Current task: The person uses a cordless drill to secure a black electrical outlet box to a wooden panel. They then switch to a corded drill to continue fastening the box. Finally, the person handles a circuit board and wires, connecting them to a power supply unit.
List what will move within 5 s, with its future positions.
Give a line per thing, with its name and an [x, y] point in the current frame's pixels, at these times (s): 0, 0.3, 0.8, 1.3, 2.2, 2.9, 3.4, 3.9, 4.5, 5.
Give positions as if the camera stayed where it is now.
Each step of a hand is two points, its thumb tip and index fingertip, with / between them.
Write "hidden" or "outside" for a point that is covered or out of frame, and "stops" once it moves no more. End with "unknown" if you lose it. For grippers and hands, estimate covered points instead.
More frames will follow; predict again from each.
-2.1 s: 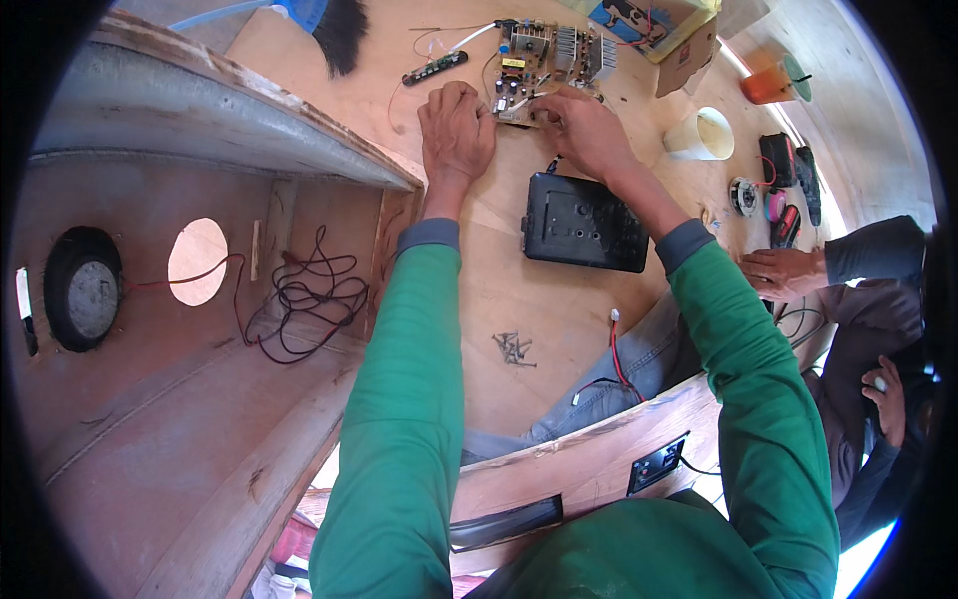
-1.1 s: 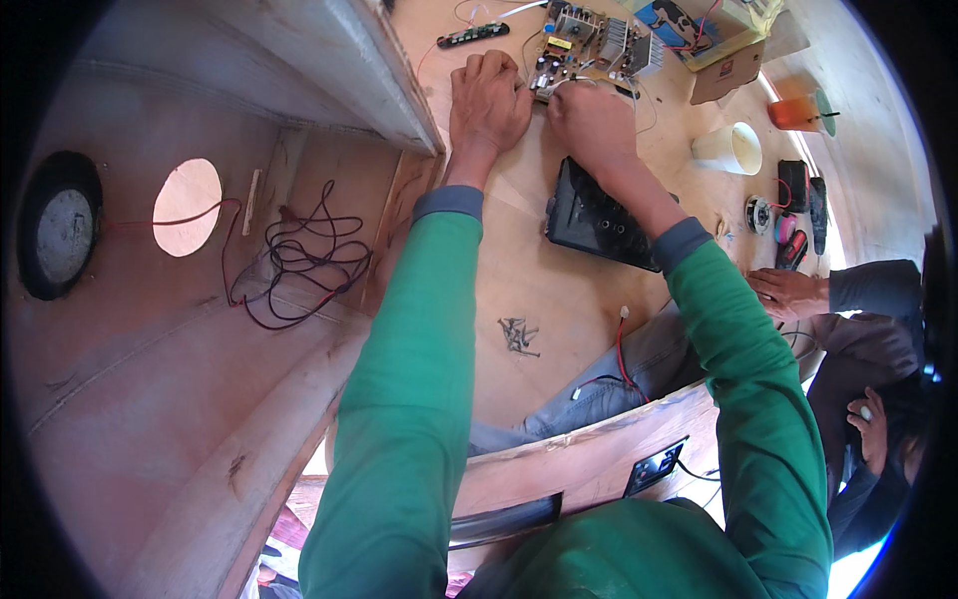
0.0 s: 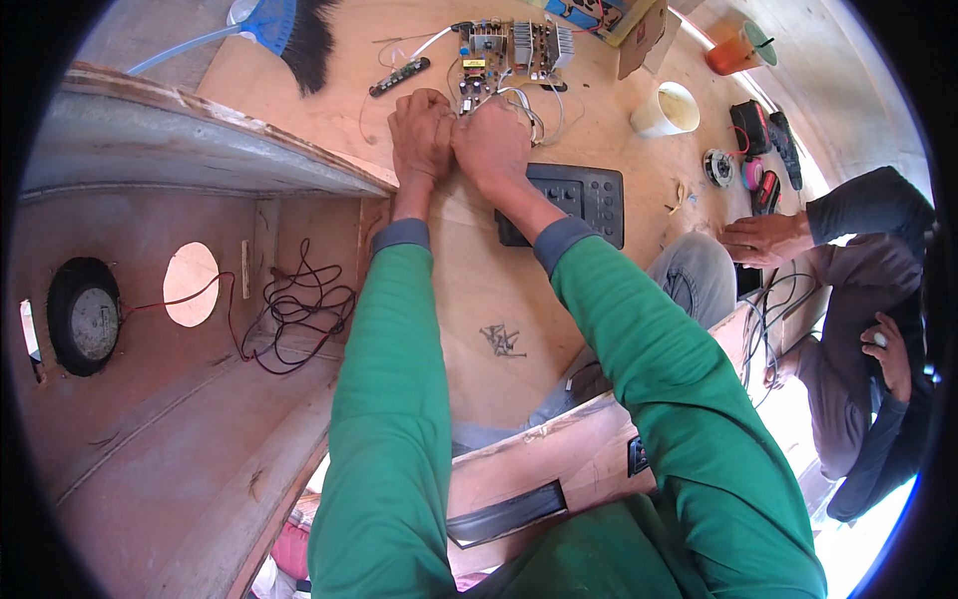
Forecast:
left hand: [454, 115]/[452, 115] [449, 117]/[449, 116] [439, 109]/[455, 116] [451, 93]/[471, 103] [458, 84]/[456, 89] [464, 96]/[456, 88] [461, 100]/[452, 90] [457, 104]/[453, 95] [462, 102]/[455, 96] [483, 113]/[478, 108]
right hand: [463, 120]/[485, 120] [465, 118]/[483, 119] [469, 107]/[478, 108] [496, 77]/[498, 71] [510, 85]/[508, 75] [493, 87]/[519, 87] [504, 94]/[519, 92] [495, 100]/[519, 97] [503, 104]/[523, 102] [523, 110]/[524, 97]

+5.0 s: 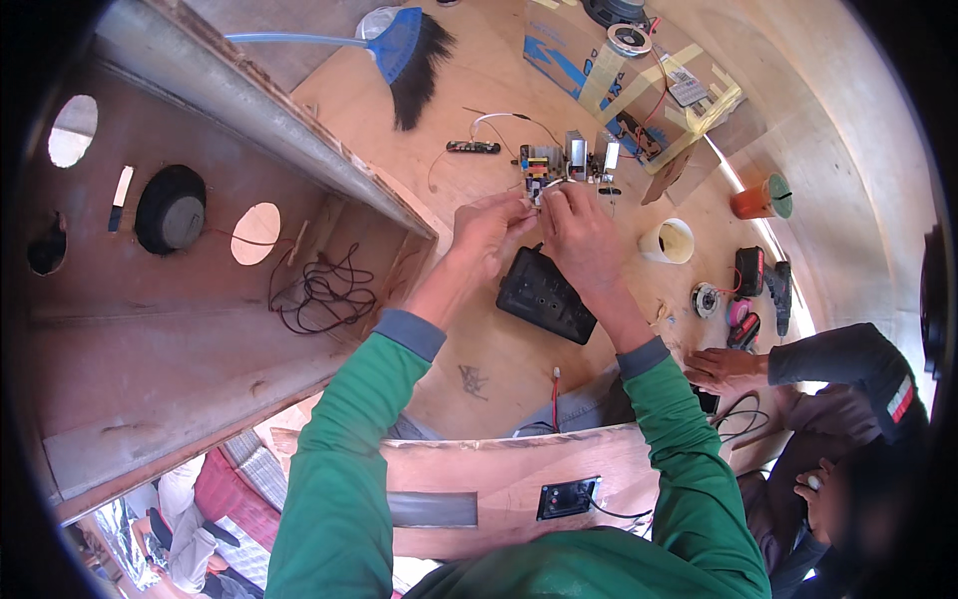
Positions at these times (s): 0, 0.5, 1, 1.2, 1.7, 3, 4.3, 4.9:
left hand: [522, 203]/[521, 196] [543, 209]/[546, 210] [555, 211]/[561, 215] [558, 210]/[565, 213] [565, 215]/[571, 213] [575, 216]/[580, 218] [564, 209]/[566, 212] [564, 214]/[568, 216]
right hand: [550, 211]/[553, 202] [555, 215]/[561, 207] [574, 221]/[580, 219] [575, 224]/[580, 216] [578, 208]/[592, 206] [585, 216]/[599, 212] [583, 211]/[591, 206] [583, 206]/[589, 200]

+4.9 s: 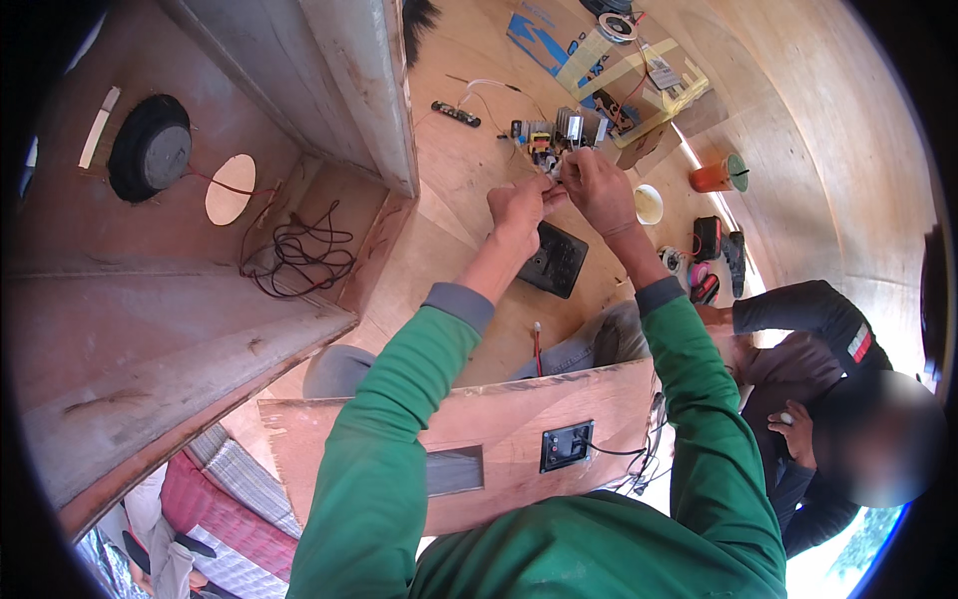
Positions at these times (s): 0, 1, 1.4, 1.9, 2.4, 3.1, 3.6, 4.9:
circuit board with metal heat sinks and wires: [558, 142] [549, 155] [550, 154] [540, 162] [530, 163] [526, 166] [528, 162] [546, 157]
left hand: [546, 176]/[549, 179] [545, 186]/[544, 188] [542, 187]/[542, 191] [498, 184]/[500, 191] [476, 185]/[480, 191] [481, 175]/[488, 182] [490, 175]/[491, 178] [500, 176]/[499, 180]
right hand: [564, 170]/[572, 164] [564, 179]/[557, 169] [575, 160]/[572, 149] [589, 173]/[581, 155] [571, 175]/[561, 154] [541, 161]/[531, 147] [539, 155]/[535, 145] [603, 186]/[594, 169]

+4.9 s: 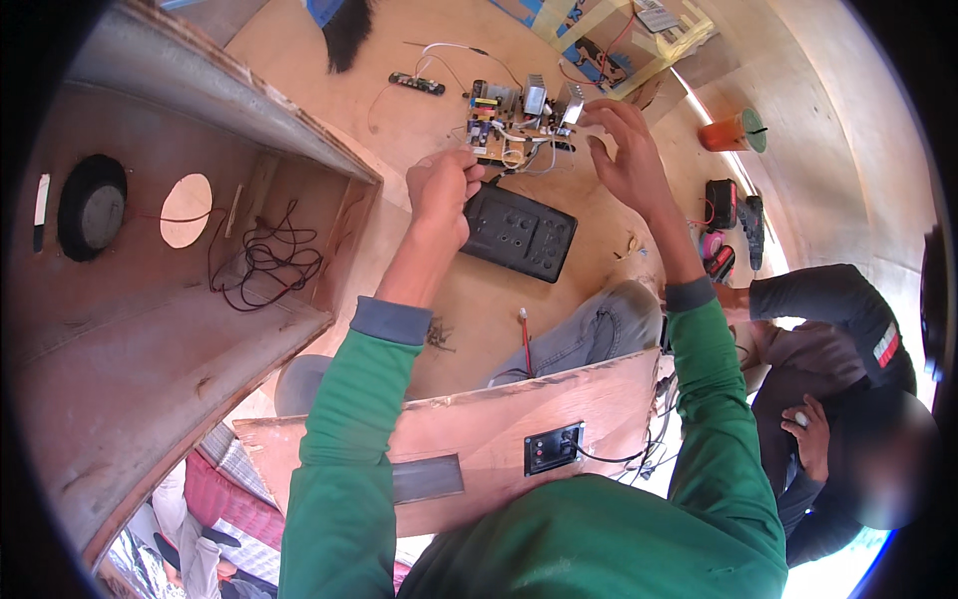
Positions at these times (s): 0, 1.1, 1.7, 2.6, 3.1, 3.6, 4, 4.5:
circuit board with metal heat sinks and wires: [519, 121] [511, 129] [512, 127] [511, 128] [517, 125] [511, 130] [502, 126] [485, 125]
left hand: [467, 148]/[469, 152] [473, 160]/[476, 161] [474, 156]/[479, 157] [473, 158]/[478, 161] [457, 133]/[463, 146] [460, 139]/[460, 149] [465, 149]/[456, 153] [480, 179]/[465, 157]
right hand: [592, 149]/[579, 131] [570, 136]/[556, 125] [571, 140]/[564, 126] [569, 138]/[566, 128] [587, 148]/[594, 135] [567, 145]/[565, 141] [538, 156]/[533, 144] [544, 153]/[537, 130]

